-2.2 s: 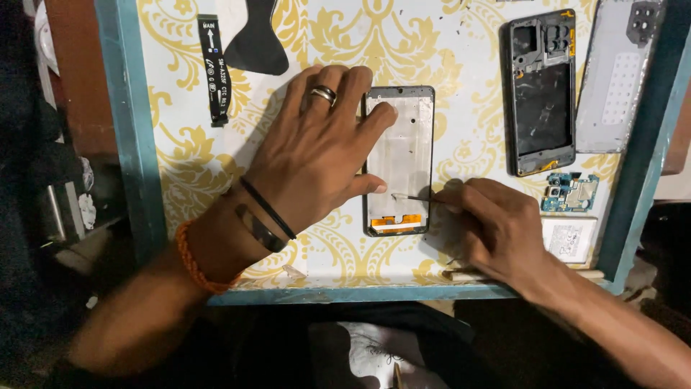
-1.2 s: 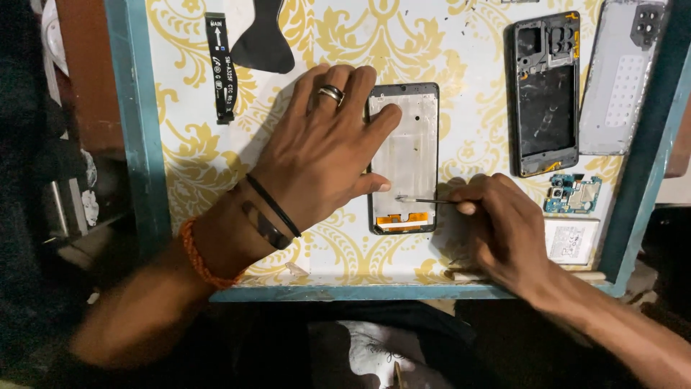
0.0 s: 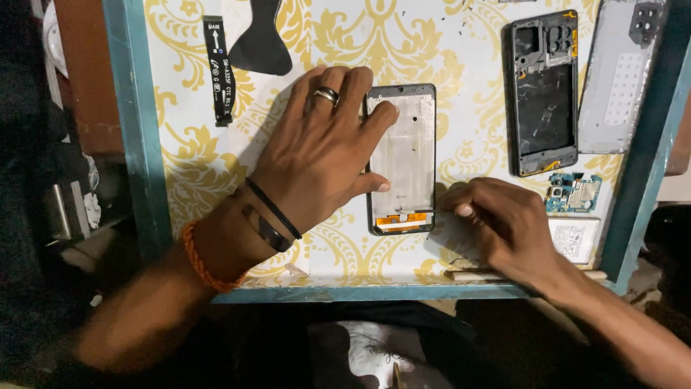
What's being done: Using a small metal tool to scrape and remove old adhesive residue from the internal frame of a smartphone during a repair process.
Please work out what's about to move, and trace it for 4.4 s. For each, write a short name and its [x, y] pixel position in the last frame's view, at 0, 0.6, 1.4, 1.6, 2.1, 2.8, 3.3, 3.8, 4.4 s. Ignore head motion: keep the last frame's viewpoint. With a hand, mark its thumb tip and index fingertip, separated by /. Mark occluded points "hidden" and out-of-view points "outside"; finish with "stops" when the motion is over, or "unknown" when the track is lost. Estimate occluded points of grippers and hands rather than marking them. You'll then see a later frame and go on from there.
small screwdriver with yellow-black handle: [445, 211] [474, 196] [450, 202] [447, 201] [448, 200] [454, 210] [452, 209] [449, 218] [501, 168]
right hand: [484, 227]/[455, 219] [478, 205]/[461, 198] [457, 214]/[456, 200] [461, 214]/[441, 200] [469, 226]/[452, 194] [484, 232]/[452, 208] [474, 205]/[450, 207] [479, 226]/[450, 221] [500, 175]/[504, 162]

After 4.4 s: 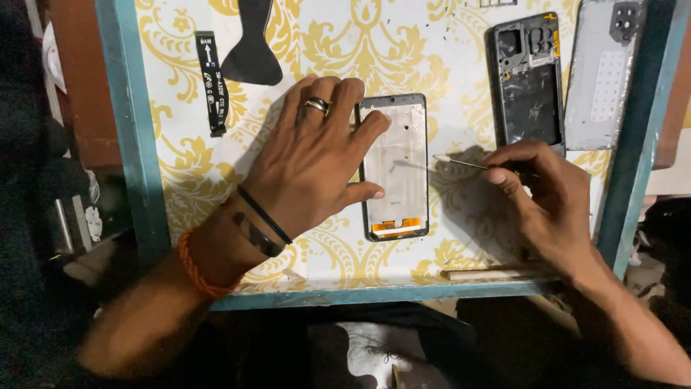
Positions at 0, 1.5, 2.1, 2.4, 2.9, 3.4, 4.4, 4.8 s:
small screwdriver with yellow-black handle: [488, 168] [474, 121] [458, 118] [456, 121] [458, 128] [460, 127] [465, 134] [498, 154]
left hand: [378, 193]/[374, 126] [370, 188]/[376, 108] [368, 187]/[375, 107] [367, 186]/[372, 105] [367, 187]/[379, 107] [380, 191]/[384, 109] [382, 194]/[387, 114] [385, 194]/[391, 115]
right hand: [488, 174]/[491, 161] [480, 133]/[479, 113] [467, 145]/[464, 115] [465, 149]/[462, 109] [487, 144]/[455, 124] [483, 142]/[457, 122] [510, 159]/[462, 133] [518, 151]/[494, 155]

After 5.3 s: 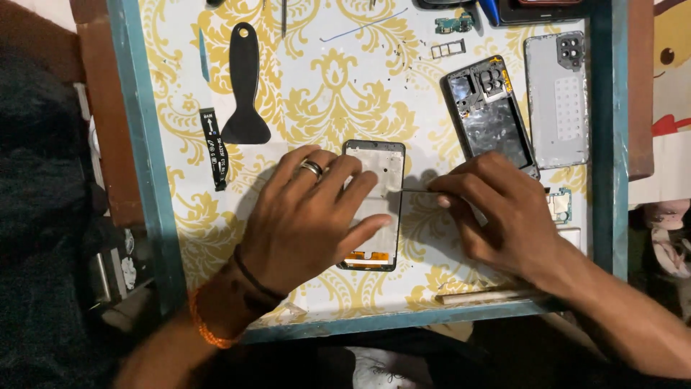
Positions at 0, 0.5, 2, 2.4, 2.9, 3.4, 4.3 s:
small screwdriver with yellow-black handle: [441, 192] [442, 212] [521, 211] [508, 247] [500, 249] [495, 234] [495, 190]
left hand: [393, 217]/[368, 178] [413, 209]/[379, 223] [310, 248]/[331, 234] [332, 247]/[361, 207] [351, 284]/[331, 271] [123, 345]/[118, 328] [172, 371]/[179, 369]
right hand: [446, 197]/[436, 189] [435, 205]/[453, 209] [540, 198]/[522, 202] [513, 242]/[505, 226] [510, 243]/[491, 225] [516, 233]/[495, 222] [505, 179]/[499, 183]

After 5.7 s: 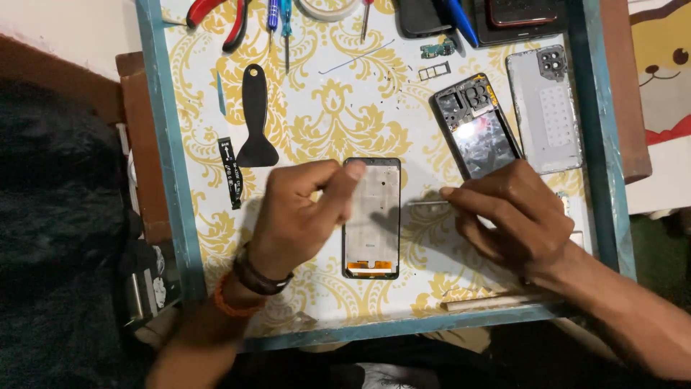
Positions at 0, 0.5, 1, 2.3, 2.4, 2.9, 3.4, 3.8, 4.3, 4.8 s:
small screwdriver with yellow-black handle: [453, 202] [441, 212] [456, 203] [446, 212] [448, 214] [444, 218] [454, 219] [454, 223] [449, 229] [445, 192]
left hand: [358, 170]/[341, 217] [414, 224]/[407, 207] [360, 175]/[358, 203] [380, 187]/[353, 226] [390, 198]/[382, 213] [403, 215]/[401, 228] [390, 206]/[394, 212] [409, 226]/[408, 226] [389, 205]/[391, 216] [358, 179]/[356, 182]
right hand: [456, 200]/[453, 195] [443, 215]/[435, 202] [452, 208]/[446, 201] [453, 224]/[444, 206] [455, 224]/[447, 208] [449, 224]/[442, 214] [449, 216]/[456, 218] [450, 218]/[454, 222] [447, 218]/[449, 230] [439, 197]/[441, 190]

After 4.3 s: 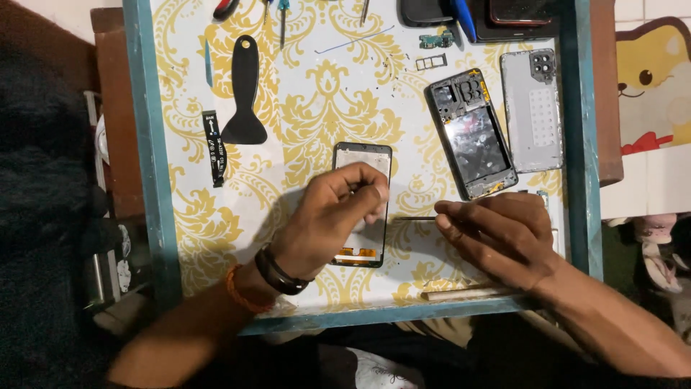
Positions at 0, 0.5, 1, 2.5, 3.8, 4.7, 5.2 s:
small screwdriver with yellow-black handle: [443, 218] [441, 181] [423, 161] [415, 160] [417, 169] [420, 168] [422, 156]
left hand: [385, 190]/[385, 202] [358, 159]/[354, 164] [351, 225]/[367, 148] [353, 218]/[364, 149] stops
right hand: [440, 208]/[443, 218] [434, 186]/[437, 178] [441, 180]/[424, 153] [440, 173]/[410, 153] [407, 183]/[416, 158] [413, 187]/[419, 163] [427, 158]/[417, 155]

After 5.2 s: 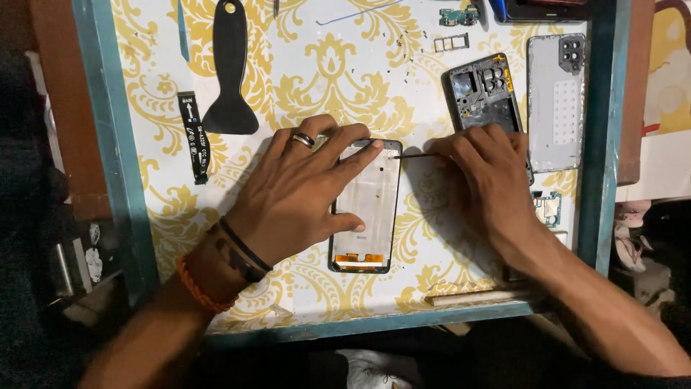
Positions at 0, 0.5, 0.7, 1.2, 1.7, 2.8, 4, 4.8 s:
small screwdriver with yellow-black handle: [438, 155] [438, 165] [440, 166] [440, 165] [439, 166] [439, 174] [440, 174] [445, 179]
left hand: [359, 224]/[378, 146] [360, 227]/[379, 148] [362, 226]/[379, 146] [359, 224]/[377, 147] [360, 226]/[379, 147] [360, 225]/[378, 150] [361, 225]/[380, 148] [382, 205]/[380, 153]
right hand: [445, 158]/[432, 153] [469, 177]/[442, 169] [471, 195]/[446, 174] [444, 178]/[437, 160] [455, 172]/[432, 165] [439, 191]/[446, 167] [457, 204]/[436, 170] [442, 188]/[438, 176]

